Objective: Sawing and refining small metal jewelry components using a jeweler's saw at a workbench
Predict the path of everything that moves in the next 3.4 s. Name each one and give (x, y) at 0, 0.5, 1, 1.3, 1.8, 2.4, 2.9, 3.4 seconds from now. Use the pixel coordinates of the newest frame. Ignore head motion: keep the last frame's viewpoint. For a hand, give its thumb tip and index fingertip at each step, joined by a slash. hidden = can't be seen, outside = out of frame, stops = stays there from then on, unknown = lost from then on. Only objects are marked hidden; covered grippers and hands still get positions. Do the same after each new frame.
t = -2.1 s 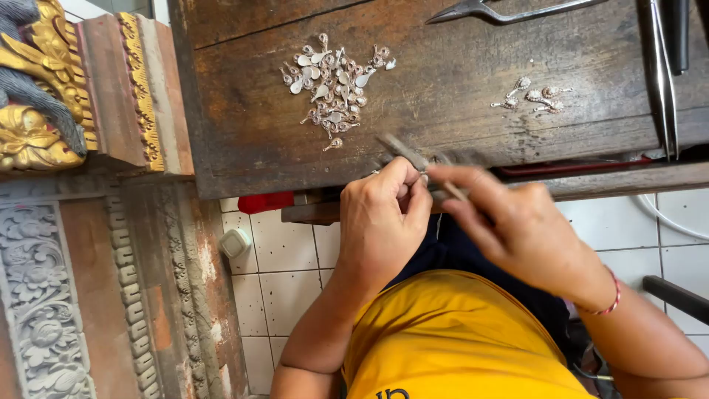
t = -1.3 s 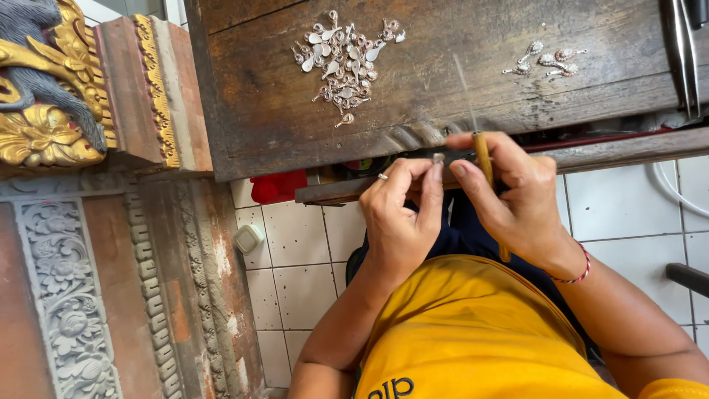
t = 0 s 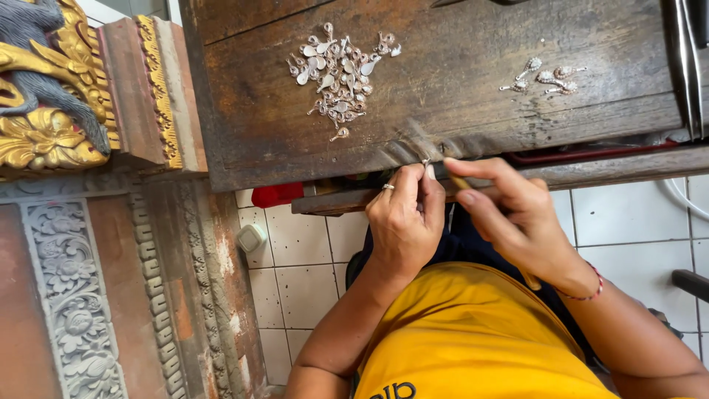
needle file with wooden handle: (460, 184) (488, 215) (482, 213) (486, 217) (481, 220) (466, 207) (464, 193) (464, 186)
left hand: (427, 170)/(430, 178) (428, 169)/(431, 181) (430, 167)/(435, 190) (433, 170)/(440, 188) (432, 170)/(434, 192) (430, 171)/(433, 185) stops
right hand: (464, 195)/(447, 165) (495, 228)/(482, 202) (489, 227)/(477, 199) (492, 232)/(480, 205) (487, 233)/(473, 205) (470, 226)/(462, 197) (466, 213)/(454, 187) (456, 196)/(441, 172)

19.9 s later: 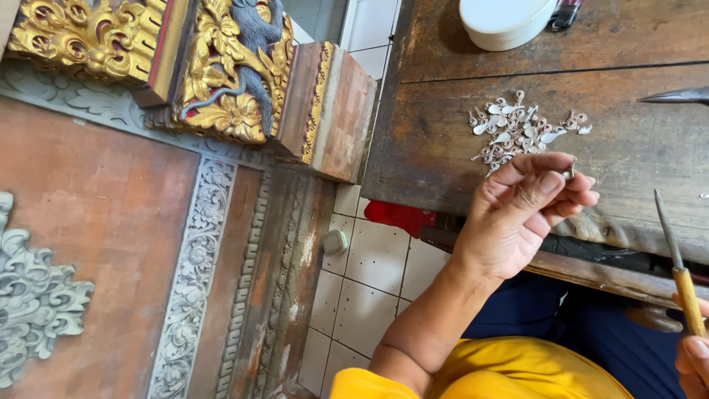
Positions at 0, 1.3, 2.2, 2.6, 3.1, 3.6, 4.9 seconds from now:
needle file with wooden handle: (689, 299) (686, 299) (670, 285) (675, 288) (670, 285) (683, 288) (695, 300)
small silver jewelry piece: (571, 171) (598, 168) (661, 190) (657, 188) (664, 199) (684, 214) (687, 224)
left hand: (553, 184)/(566, 165) (593, 184)/(579, 162) (647, 198)/(669, 175) (665, 208)/(681, 191) (674, 218)/(689, 204) (693, 229)/(707, 211) (685, 238)/(703, 228)
right hand: (688, 336)/(676, 296) (688, 338)/(680, 297) (673, 329)/(671, 287) (680, 333)/(676, 288) (673, 323)/(667, 289) (687, 333)/(685, 294) (697, 336)/(690, 300)

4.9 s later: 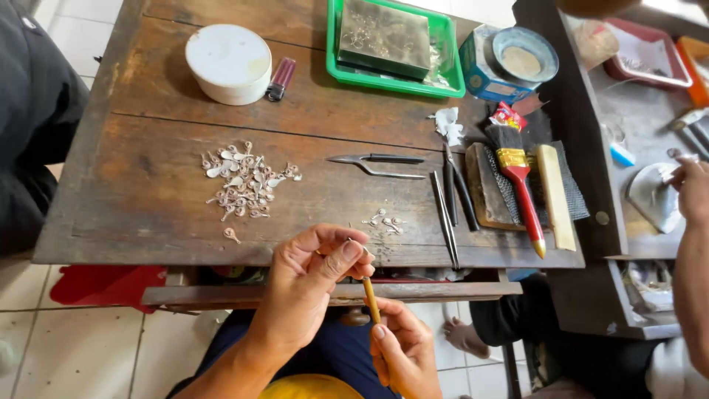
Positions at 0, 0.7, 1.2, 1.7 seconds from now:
needle file with wooden handle: (371, 299) (477, 274) (468, 212) (463, 197)
small silver jewelry piece: (354, 242) (355, 253) (347, 256) (320, 254)
left hand: (355, 251)/(362, 243) (343, 251)/(349, 247) (334, 252)/(341, 248) (322, 253)/(323, 252)
right hand: (376, 324)/(369, 300) (443, 289)/(450, 291) (449, 234)/(463, 248) (471, 223)/(474, 208)

